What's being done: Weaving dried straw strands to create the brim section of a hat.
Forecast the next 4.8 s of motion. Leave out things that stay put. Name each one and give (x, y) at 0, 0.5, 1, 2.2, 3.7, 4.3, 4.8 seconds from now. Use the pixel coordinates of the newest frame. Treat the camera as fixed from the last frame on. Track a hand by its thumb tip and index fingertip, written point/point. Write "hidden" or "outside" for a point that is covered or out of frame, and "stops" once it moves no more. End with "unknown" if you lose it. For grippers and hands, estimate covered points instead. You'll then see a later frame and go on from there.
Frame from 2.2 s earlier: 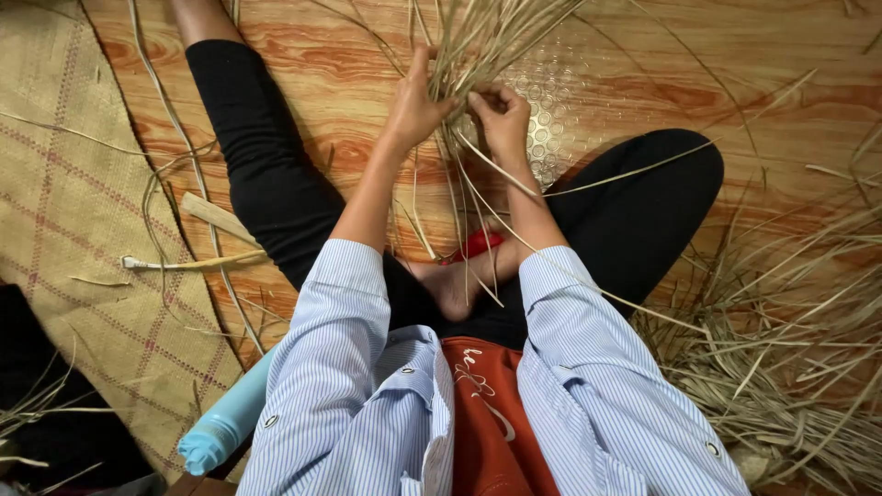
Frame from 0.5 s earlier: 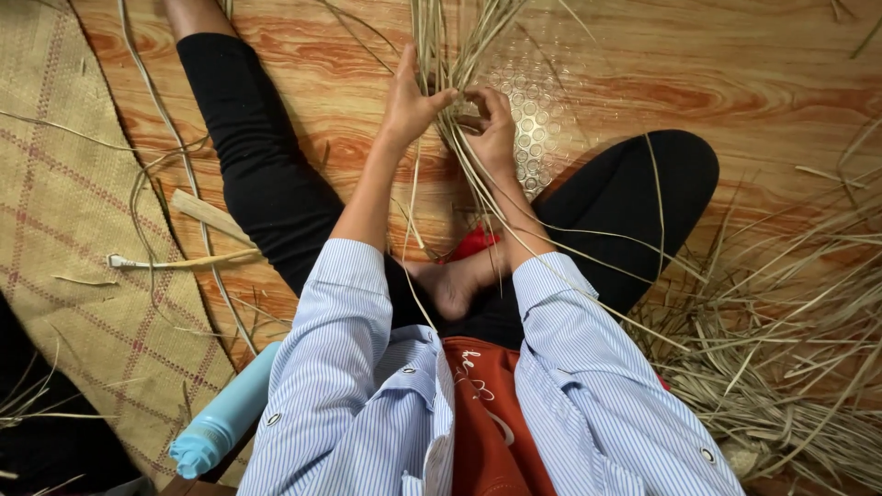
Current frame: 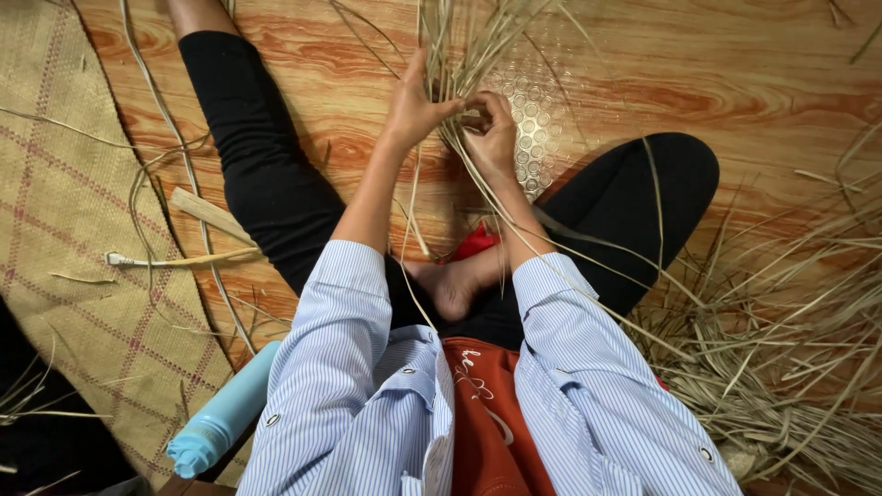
partly woven straw hat: (451, 94) (454, 91) (449, 91) (447, 84) (445, 101) (447, 108) (441, 109)
left hand: (465, 107)/(438, 47) (458, 113)/(429, 43) (465, 99)/(434, 41) (460, 99)/(443, 43) (464, 123)/(423, 57) (454, 129)/(429, 59) (431, 122)/(421, 115)
right hand: (450, 123)/(463, 103) (470, 103)/(475, 93) (465, 134)/(457, 115) (470, 105)/(439, 112) (514, 98)/(504, 72) (467, 117)/(466, 114) (455, 111)/(459, 115)

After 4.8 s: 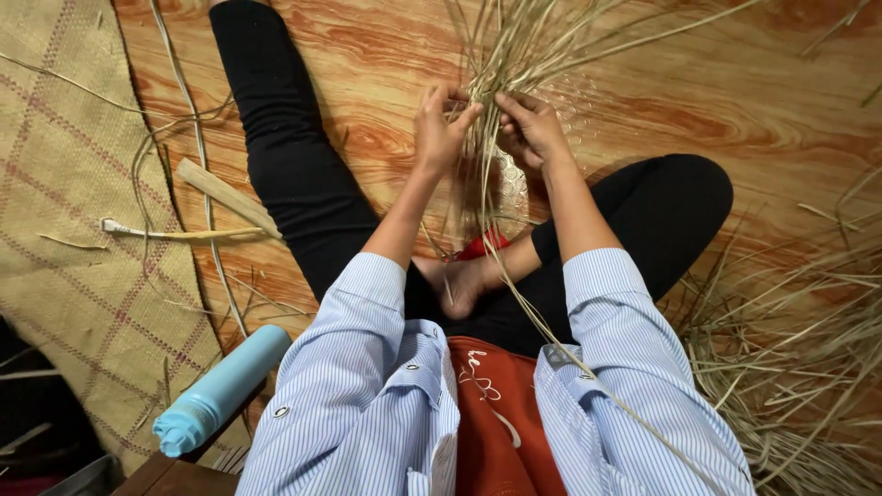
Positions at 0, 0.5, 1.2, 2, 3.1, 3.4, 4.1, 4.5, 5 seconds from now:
left hand: (476, 106)/(467, 98) (470, 112)/(477, 102) (479, 102)/(478, 104) (491, 107)/(487, 104) (483, 101)/(484, 105) (481, 101)/(482, 108) (482, 121)/(471, 140) (473, 115)/(476, 116) (477, 109)/(478, 119)

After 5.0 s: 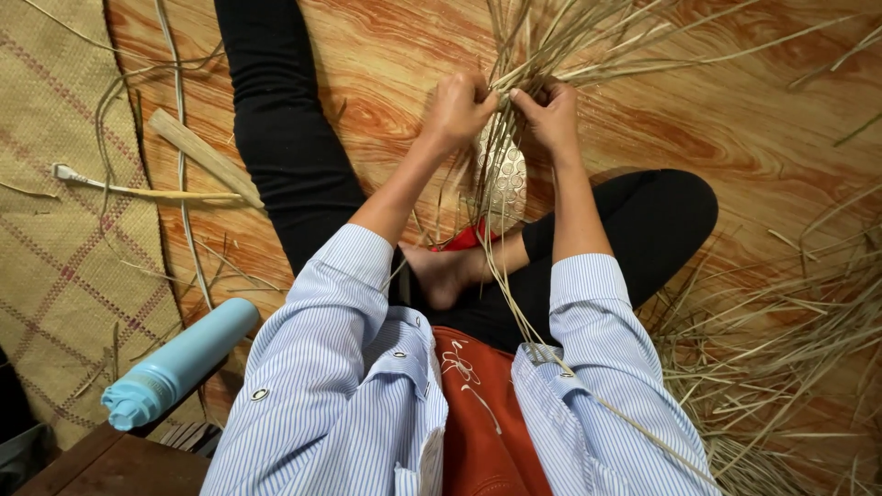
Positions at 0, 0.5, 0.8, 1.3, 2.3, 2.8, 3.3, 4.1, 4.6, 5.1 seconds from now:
partly woven straw hat: (504, 87) (503, 90) (502, 93) (505, 92) (511, 94) (520, 96) (510, 99) stops
left hand: (488, 98)/(487, 108) (493, 89)/(493, 97) (488, 93)/(492, 95) (492, 88)/(490, 98) (508, 97)/(506, 99) (513, 105)/(514, 93) (514, 113)/(518, 99) (511, 107)/(510, 99) (510, 102)/(506, 96) (516, 113)/(520, 107)
right hand: (515, 95)/(520, 90) (510, 102)/(517, 91) (514, 104)/(519, 92) (516, 101)/(523, 93) (517, 98)/(521, 92) (533, 113)/(531, 92) (525, 104)/(527, 88) (515, 129)/(517, 122) (521, 127)/(524, 122) (523, 104)/(523, 92)

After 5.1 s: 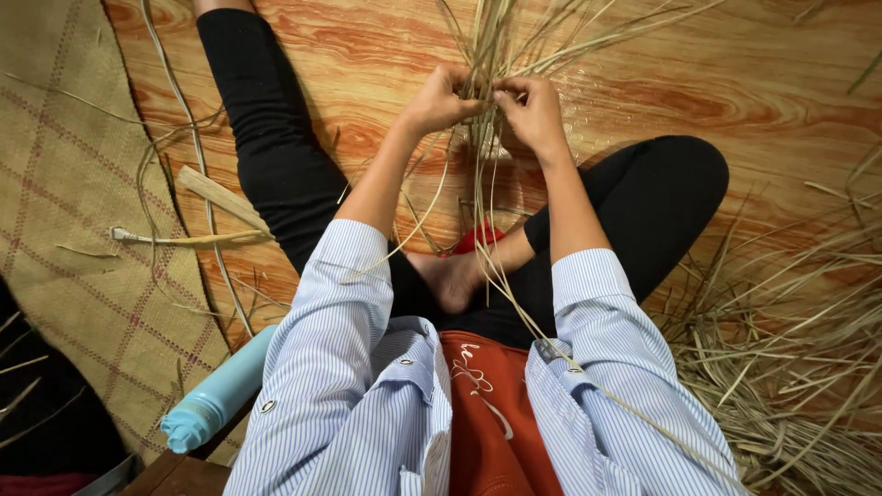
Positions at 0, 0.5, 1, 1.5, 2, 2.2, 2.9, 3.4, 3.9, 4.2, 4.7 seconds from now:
left hand: (488, 107)/(490, 101) (495, 109)/(488, 99) (485, 106)/(484, 104) (486, 100)/(475, 84) (482, 97)/(464, 73) (483, 98)/(469, 76) (484, 105)/(484, 90) stops
right hand: (494, 97)/(492, 86) (501, 91)/(512, 96) (527, 74)/(536, 74) (522, 101)/(520, 94) (502, 106)/(519, 113) (492, 118)/(516, 112) (494, 120)/(514, 112) (489, 128)/(504, 117) (492, 121)/(492, 124) (494, 125)/(508, 111) (493, 128)/(499, 119)

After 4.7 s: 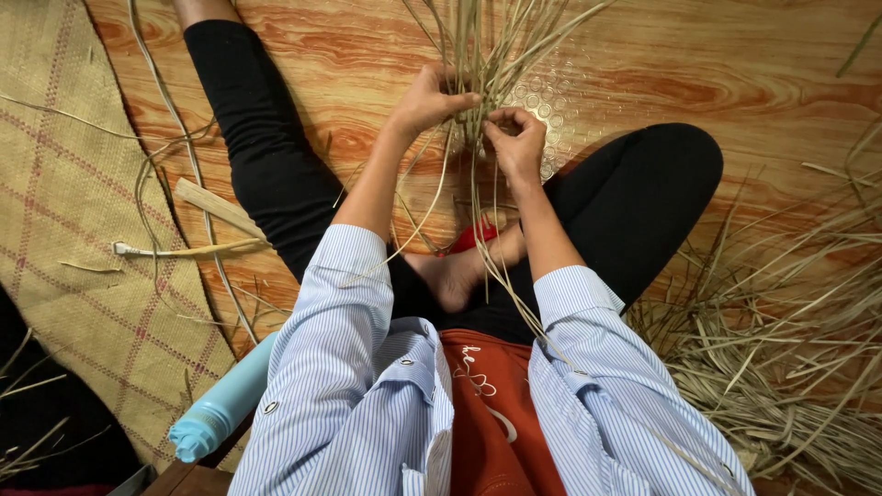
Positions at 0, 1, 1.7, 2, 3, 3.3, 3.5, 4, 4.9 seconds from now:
partly woven straw hat: (474, 94) (473, 94) (469, 89) (462, 89) (456, 72) (453, 71) (455, 76) stops
left hand: (476, 104)/(470, 89) (480, 102)/(478, 88) (480, 108)/(481, 90) (476, 106)/(479, 90) (469, 85)/(463, 68) (471, 79)/(462, 74) (472, 85)/(464, 74) (468, 90)/(462, 72) (469, 91)/(466, 78)
right hand: (485, 128)/(491, 118) (492, 117)/(490, 113) (490, 100)/(477, 97) (489, 112)/(484, 106) (468, 287)/(469, 257) (569, 400)/(557, 384) (781, 318)/(773, 324) (480, 82)/(493, 83) (503, 88)/(502, 92)

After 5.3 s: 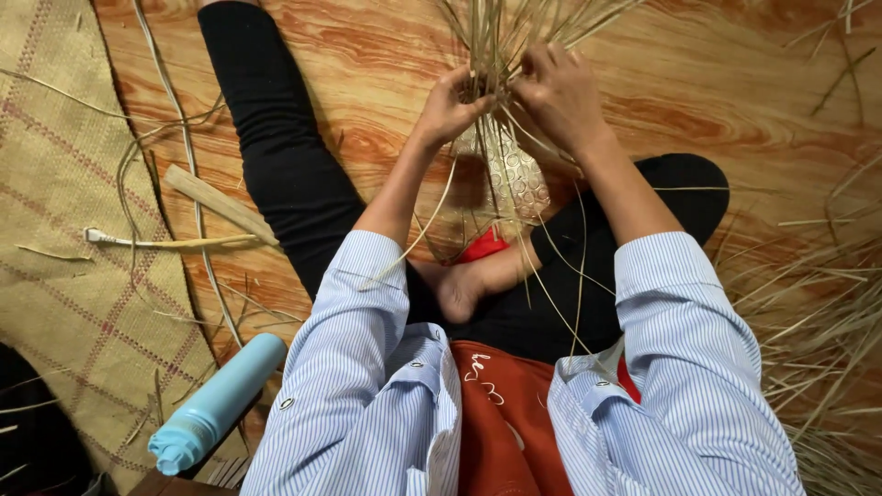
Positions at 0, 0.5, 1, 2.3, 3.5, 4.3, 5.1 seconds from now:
left hand: (503, 99)/(502, 82) (513, 105)/(508, 77) (508, 104)/(508, 82) (507, 114)/(503, 86) (503, 111)/(500, 86) (515, 108)/(510, 86) (509, 117)/(512, 79)
right hand: (513, 74)/(531, 86) (513, 97)/(519, 90) (520, 100)/(520, 92) (516, 106)/(520, 100) (514, 117)/(514, 113) (512, 108)/(511, 104) (582, 48)/(576, 43)

